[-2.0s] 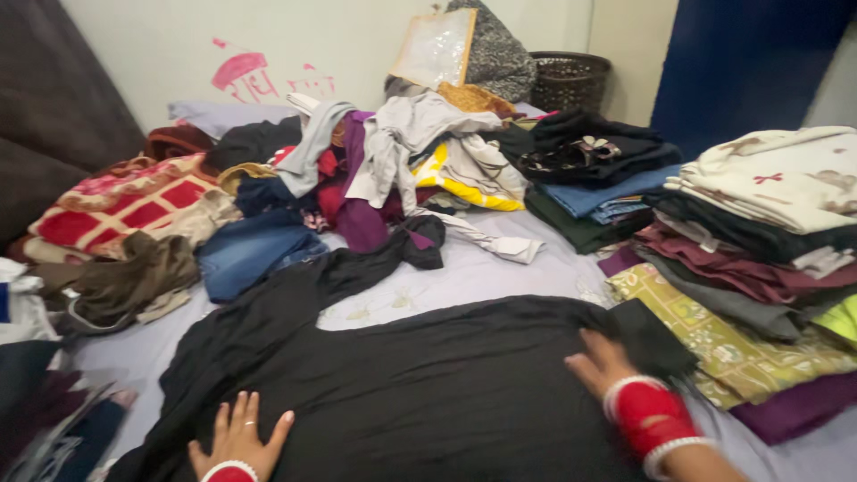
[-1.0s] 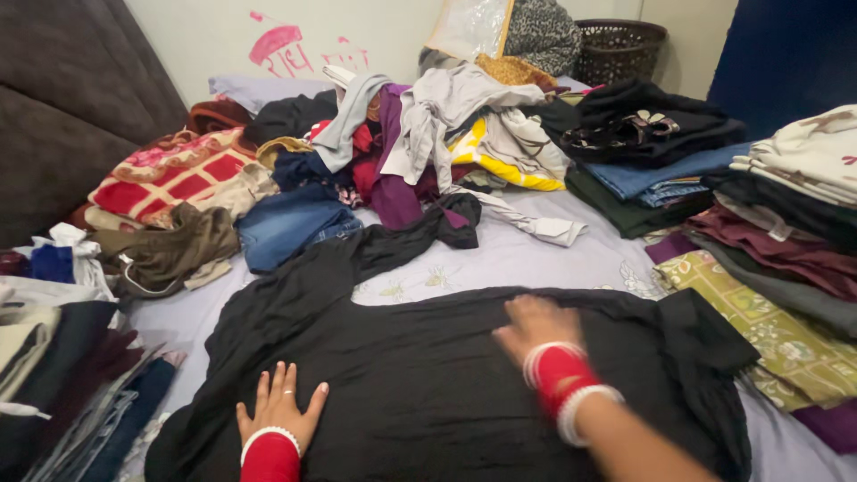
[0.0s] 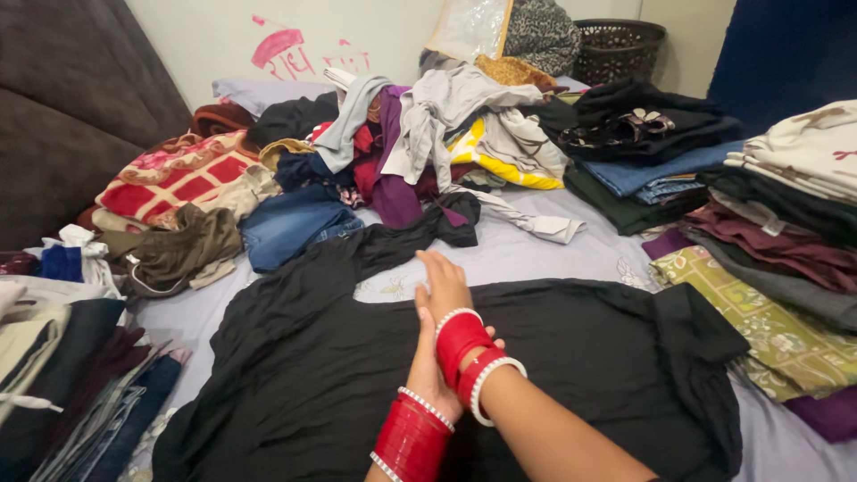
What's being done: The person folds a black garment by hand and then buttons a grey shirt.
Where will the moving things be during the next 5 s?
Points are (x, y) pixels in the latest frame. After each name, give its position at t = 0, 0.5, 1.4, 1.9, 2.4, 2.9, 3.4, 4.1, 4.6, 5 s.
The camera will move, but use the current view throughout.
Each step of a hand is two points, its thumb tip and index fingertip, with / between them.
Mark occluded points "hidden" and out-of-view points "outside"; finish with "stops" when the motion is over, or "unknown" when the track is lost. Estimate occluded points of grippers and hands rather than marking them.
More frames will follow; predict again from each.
black long-sleeved garment: (435, 388) (434, 369) (428, 352) (437, 354) (437, 366) (419, 378) (423, 377) (435, 370) (438, 397) (442, 404)
left hand: (422, 311)/(471, 316) (345, 356)/(320, 336) (233, 310)/(198, 284) (296, 291)/(272, 264) (313, 337)/(318, 312) (323, 355)/(314, 347) (322, 355)/(319, 354) (241, 360)/(242, 350) (206, 478)/(216, 429) (211, 459)/(222, 427)
right hand: (422, 289)/(427, 254) (415, 338)/(423, 306) (402, 331)/(408, 298) (404, 325)/(406, 296) (403, 331)/(405, 302) (390, 333)/(381, 297) (387, 339)/(377, 315) (474, 234)/(463, 224) (502, 298)/(515, 296) (491, 305)/(515, 291)

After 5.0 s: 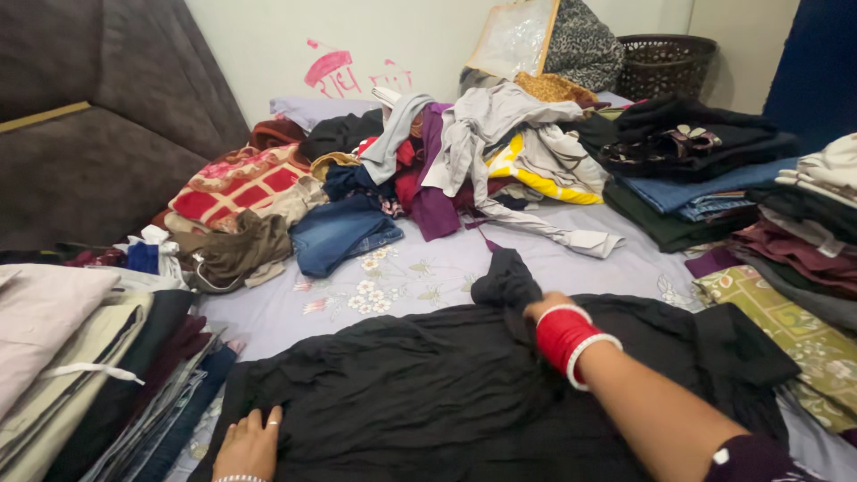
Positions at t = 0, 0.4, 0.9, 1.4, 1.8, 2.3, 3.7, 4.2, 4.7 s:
black long-sleeved garment: (475, 402) (479, 400) (475, 391) (464, 407) (470, 402) (473, 395) (483, 391) (478, 385) (477, 369)
left hand: (265, 435)/(275, 408) (262, 432)/(269, 404) (284, 393)/(270, 406) (281, 416)/(277, 408) (268, 421)/(268, 403) (225, 431)/(229, 417) (436, 376)/(401, 342) (436, 371)/(401, 340) (420, 354)/(408, 342)
right hand: (526, 310)/(550, 298) (640, 268)/(642, 253) (604, 299)/(581, 274) (575, 330)/(569, 326) (574, 296)/(581, 292) (641, 444)/(666, 438) (709, 370)/(724, 350) (716, 288)/(723, 276) (492, 374)/(491, 372)

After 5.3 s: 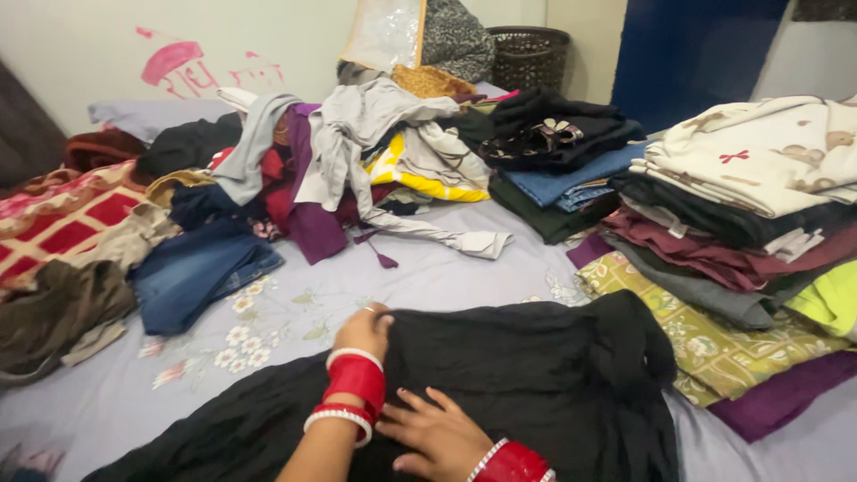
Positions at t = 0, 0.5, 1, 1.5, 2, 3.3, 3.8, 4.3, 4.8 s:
black long-sleeved garment: (415, 395) (423, 389) (403, 427) (390, 429) (393, 415) (424, 454) (419, 459) (417, 450) (396, 462)
left hand: (392, 323)/(388, 318) (384, 292)/(381, 296) (413, 389)/(404, 393) outside/(466, 477) (503, 475)/(506, 465) outside outside outside outside
right hand: (400, 465)/(381, 424) (392, 466)/(379, 422) (407, 441)/(397, 421) (452, 345)/(445, 325) (462, 316)/(462, 310) outside outside outside outside

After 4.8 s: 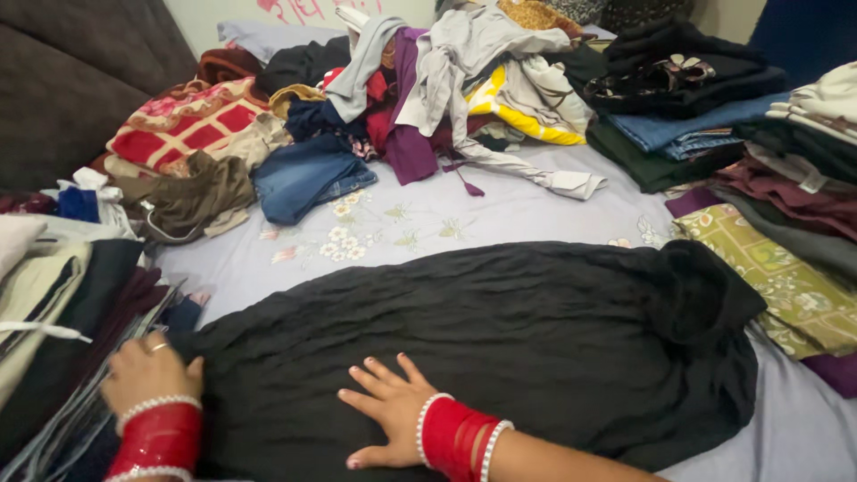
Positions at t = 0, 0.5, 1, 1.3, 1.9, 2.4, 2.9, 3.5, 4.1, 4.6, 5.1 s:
black long-sleeved garment: (469, 355) (448, 349) (449, 352) (454, 343) (462, 325) (472, 331) (463, 335) (466, 337) stops
left hand: (205, 363)/(160, 352) (329, 355)/(297, 320) (328, 336)/(298, 319) (394, 321)/(377, 291) (365, 294)/(346, 278) (334, 279)/(335, 266) (329, 296)/(343, 281) (336, 316)/(335, 293) (336, 317)/(331, 302) (339, 315)/(331, 301) (343, 316)/(333, 294)
right hand: (354, 459)/(346, 388) (474, 344)/(479, 310) (597, 272)/(605, 260) (416, 342)/(411, 302) (602, 281)/(613, 249) (603, 279)/(615, 249) (602, 281)/(614, 251) (651, 275)/(639, 247) stops

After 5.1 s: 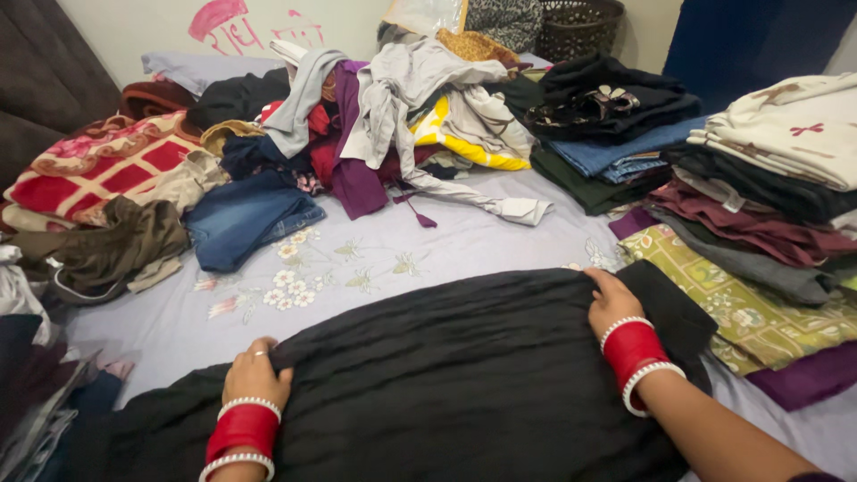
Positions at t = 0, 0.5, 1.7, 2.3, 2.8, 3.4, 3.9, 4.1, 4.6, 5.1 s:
black long-sleeved garment: (428, 382) (423, 375) (422, 416) (430, 456) (428, 438) (430, 437) (429, 434) (429, 431) (431, 430) (442, 423)
left hand: (287, 369)/(274, 345) (279, 314)/(274, 300) (223, 437)/(229, 407) outside (314, 392)/(309, 369) (330, 399)/(297, 368) (317, 395)/(286, 371) (254, 407)/(211, 396) (148, 444)/outside (107, 422)/(122, 413)
right hand: (600, 300)/(588, 270) (367, 437)/(357, 381) (557, 292)/(539, 272) (635, 338)/(602, 316) (343, 404)/(337, 362) (570, 331)/(587, 302) (344, 418)/(344, 372) (343, 429)/(339, 381) (347, 425)/(342, 375) (320, 434)/(313, 405)

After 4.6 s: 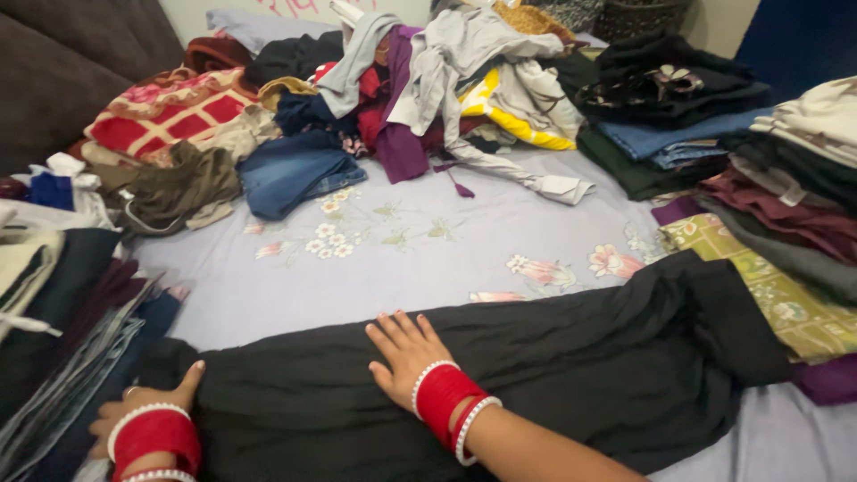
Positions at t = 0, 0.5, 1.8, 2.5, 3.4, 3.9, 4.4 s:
black long-sleeved garment: (449, 388) (461, 381) (461, 367) (414, 382) (415, 385) (423, 385) (398, 381)
left hand: (197, 366)/(115, 392) (169, 335)/(179, 332) (330, 319)/(327, 311) (367, 369)/(338, 320) (399, 379)/(375, 323) (293, 370)/(265, 360) (362, 319)/(343, 267)
right hand: (373, 368)/(372, 323) (349, 369)/(343, 346) (554, 319)/(534, 323) (517, 316)/(505, 318) (425, 339)/(446, 296) (435, 339)/(442, 297) (350, 399)/(351, 357)

